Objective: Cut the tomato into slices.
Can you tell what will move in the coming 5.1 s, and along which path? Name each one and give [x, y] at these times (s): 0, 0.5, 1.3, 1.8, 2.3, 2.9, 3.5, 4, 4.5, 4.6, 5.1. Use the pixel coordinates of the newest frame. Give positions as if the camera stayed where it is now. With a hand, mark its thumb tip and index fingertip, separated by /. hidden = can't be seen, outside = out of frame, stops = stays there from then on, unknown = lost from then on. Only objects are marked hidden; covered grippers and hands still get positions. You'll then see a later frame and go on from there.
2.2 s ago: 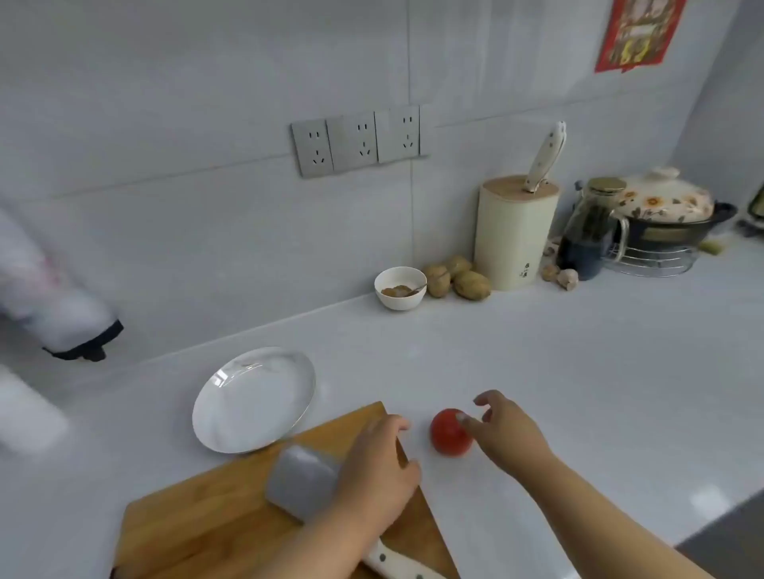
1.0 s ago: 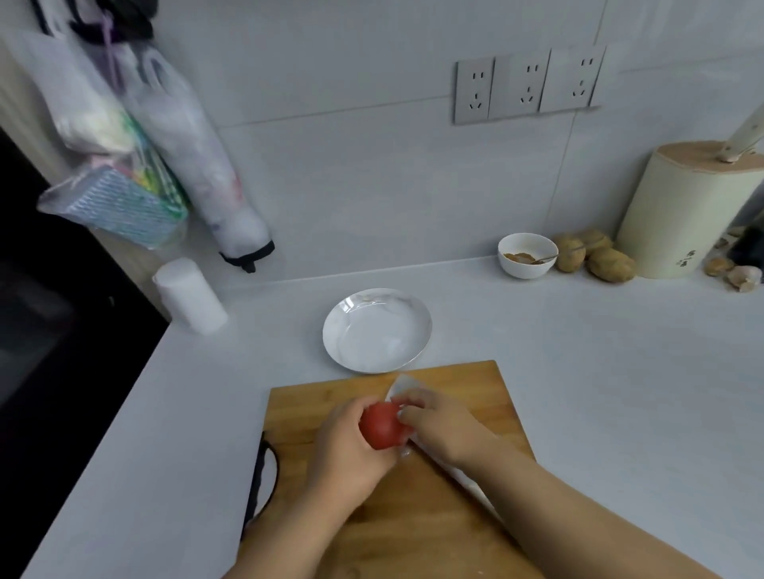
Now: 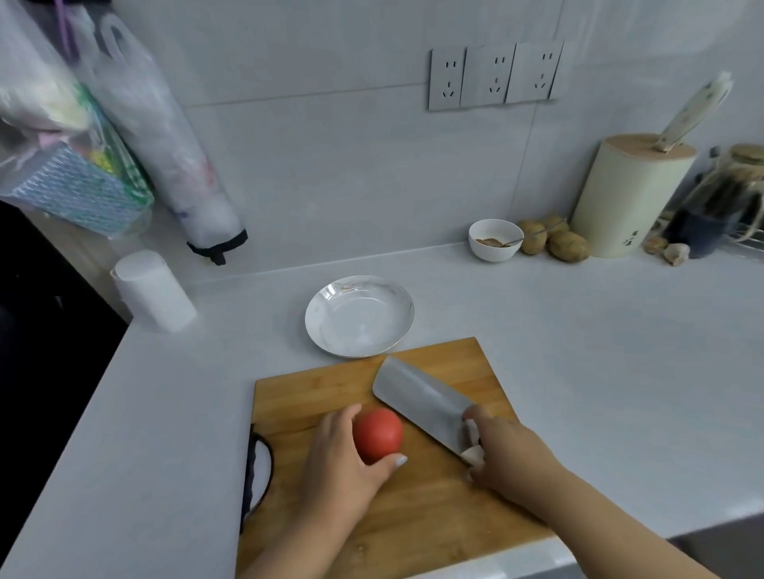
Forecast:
cleaver with white handle: [434, 409] [436, 396] [415, 407] [396, 400] [394, 404] [409, 402] [379, 397] [384, 406] [400, 403] [410, 405] [384, 401]
left hand: [407, 453]/[359, 397] [395, 436]/[369, 405] [387, 415]/[393, 414] [387, 414]/[391, 413] [386, 415]/[389, 412] [386, 415]/[388, 409] [385, 415]/[388, 410] stops
right hand: [463, 469]/[464, 421] [460, 422]/[451, 406] [432, 395]/[474, 435] [403, 384]/[444, 423] [400, 390]/[445, 429] [424, 384]/[458, 427] [387, 382]/[427, 420] [389, 396]/[432, 433] [414, 385]/[452, 429] [425, 386]/[463, 431] [390, 386]/[434, 428]

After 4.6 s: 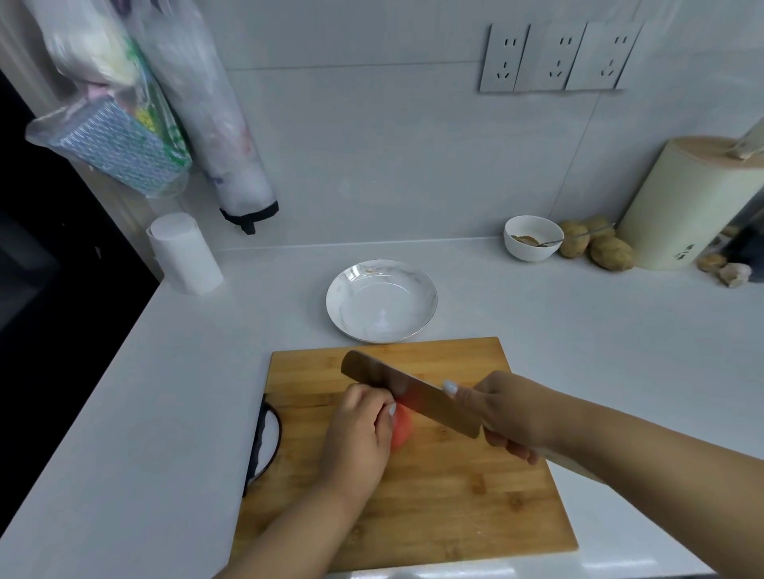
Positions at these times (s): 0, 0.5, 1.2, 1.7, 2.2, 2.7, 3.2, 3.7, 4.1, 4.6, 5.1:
cleaver with white handle: [423, 399] [397, 390] [409, 403] [423, 402] [395, 392] [406, 405] [408, 407] [427, 406] [405, 396] [423, 415] [406, 409]
right hand: [441, 381]/[474, 433] [405, 376]/[445, 425] [418, 392]/[455, 438] [443, 386]/[477, 437] [402, 375]/[439, 426] [410, 393]/[450, 440] [412, 396]/[449, 442] [447, 390]/[474, 438] [418, 377]/[453, 431] [437, 400]/[468, 445] [411, 395]/[448, 443]

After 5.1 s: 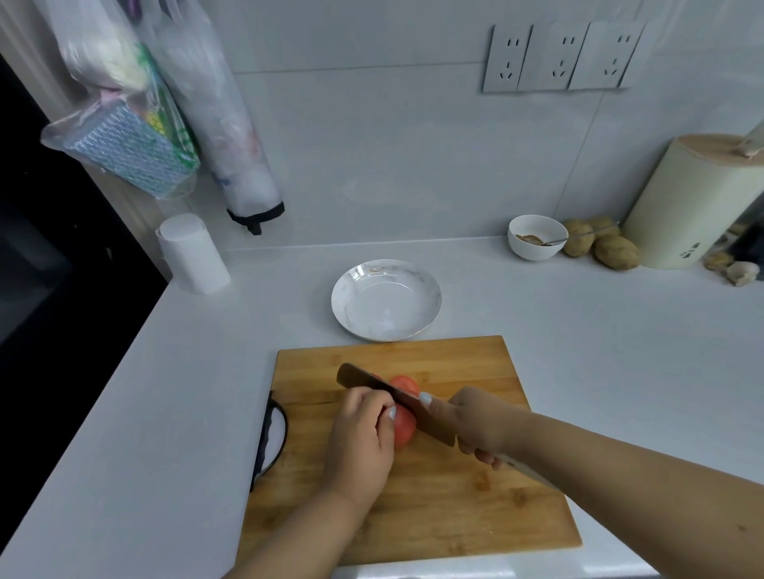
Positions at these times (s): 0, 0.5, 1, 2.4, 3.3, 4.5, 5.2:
cleaver with white handle: [411, 406] [432, 405] [412, 397] [430, 405] [401, 397] [420, 407] [418, 403]
right hand: [416, 391]/[452, 440] [452, 389]/[482, 438] [426, 380]/[460, 433] [450, 386]/[484, 439] [411, 378]/[449, 431] [437, 391]/[468, 442] [433, 387]/[466, 437]

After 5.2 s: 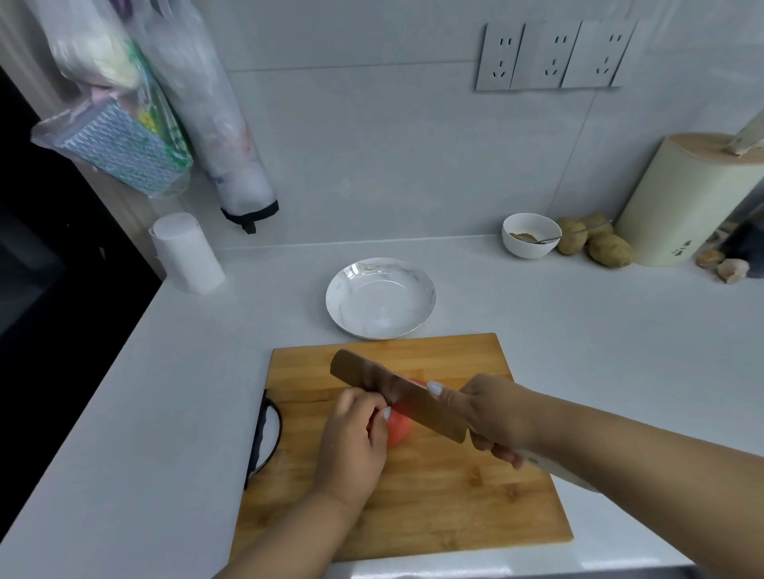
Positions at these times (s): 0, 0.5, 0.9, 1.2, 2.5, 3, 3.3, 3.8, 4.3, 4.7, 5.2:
cleaver with white handle: [411, 400] [432, 422] [406, 410] [403, 408] [392, 396] [424, 420] [408, 414] [410, 409] [421, 409] [394, 398] [403, 413]
left hand: [384, 409]/[391, 411] [384, 409]/[392, 411] [386, 410]/[392, 409] [392, 418]/[395, 417] [386, 410]/[392, 413] [384, 411]/[392, 414] [396, 422]/[402, 424] [384, 415]/[391, 414] stops
right hand: [425, 385]/[458, 434] [446, 403]/[472, 443] [409, 398]/[448, 442] [408, 406]/[449, 448] [405, 378]/[442, 431] [436, 404]/[461, 446] [416, 400]/[447, 443] [424, 393]/[455, 441] [441, 394]/[476, 447] [408, 383]/[445, 437] [410, 400]/[445, 448]

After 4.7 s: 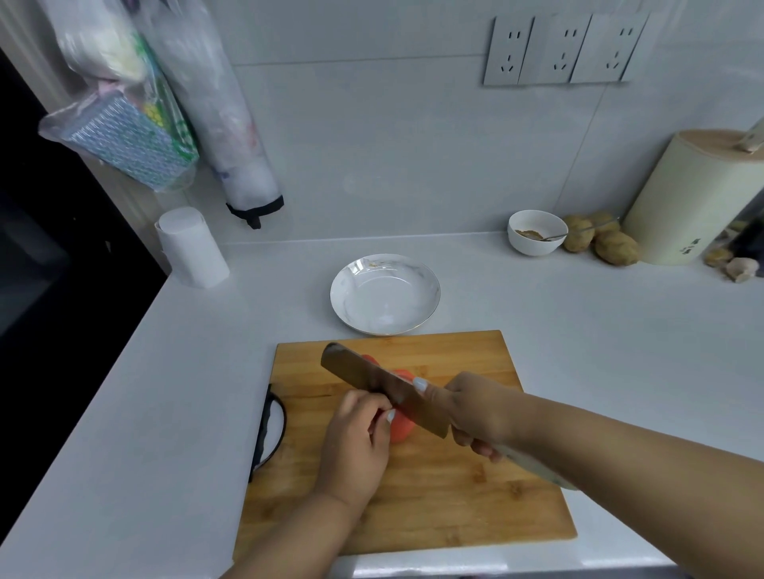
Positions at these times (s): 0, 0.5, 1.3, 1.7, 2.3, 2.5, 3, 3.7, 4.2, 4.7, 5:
red tomato: [400, 423] [399, 422] [395, 423] [397, 424] [399, 424] [399, 424] [393, 417] [387, 419] [396, 421] [385, 424] [387, 431]
cleaver with white handle: [399, 394] [407, 409] [397, 408] [406, 407] [422, 411] [412, 406] [418, 392] [423, 403] [421, 413] [409, 413] [407, 413]
left hand: [389, 411]/[396, 410] [388, 412]/[393, 413] [382, 415]/[389, 412] [385, 415]/[390, 412] [386, 416]/[391, 412] [385, 415]/[389, 412] [412, 437]/[390, 407] [400, 432]/[385, 407] [389, 416]/[385, 408] [400, 444]/[379, 414] [400, 453]/[383, 421]
right hand: [413, 379]/[449, 433] [415, 395]/[449, 444] [402, 400]/[439, 447] [419, 392]/[456, 439] [440, 399]/[469, 446] [427, 392]/[460, 446] [437, 378]/[473, 430] [437, 386]/[471, 441] [440, 399]/[472, 451] [423, 397]/[461, 450] [419, 392]/[456, 446]

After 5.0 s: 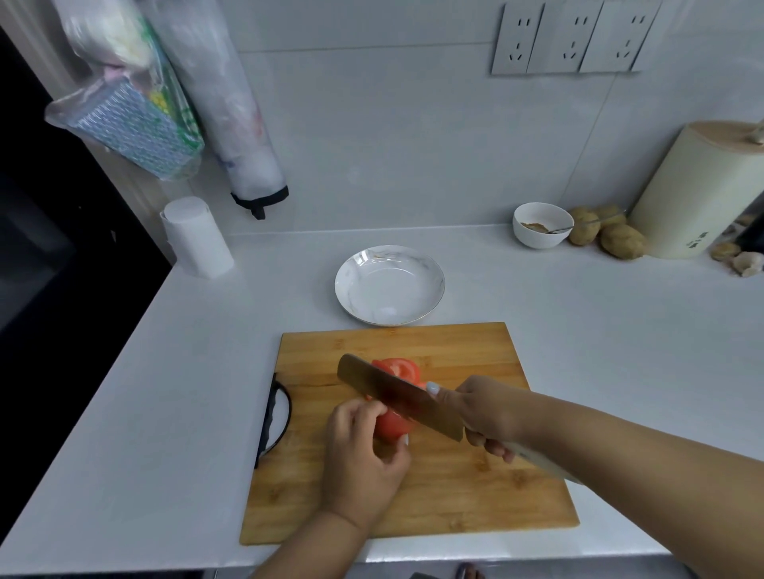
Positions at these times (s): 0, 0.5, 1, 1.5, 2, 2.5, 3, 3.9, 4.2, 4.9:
cleaver with white handle: [412, 401] [422, 395] [429, 407] [413, 399] [398, 400] [392, 400] [395, 399] [396, 396] [412, 397] [400, 397]
left hand: [405, 442]/[388, 409] [386, 414]/[391, 407] stops
right hand: [424, 380]/[460, 435] [442, 382]/[475, 430] [449, 393]/[491, 443] [427, 383]/[465, 435] [409, 389]/[448, 439] [404, 400]/[431, 428] [411, 384]/[423, 415] [410, 385]/[439, 431] [434, 382]/[474, 432] [416, 385]/[457, 436]

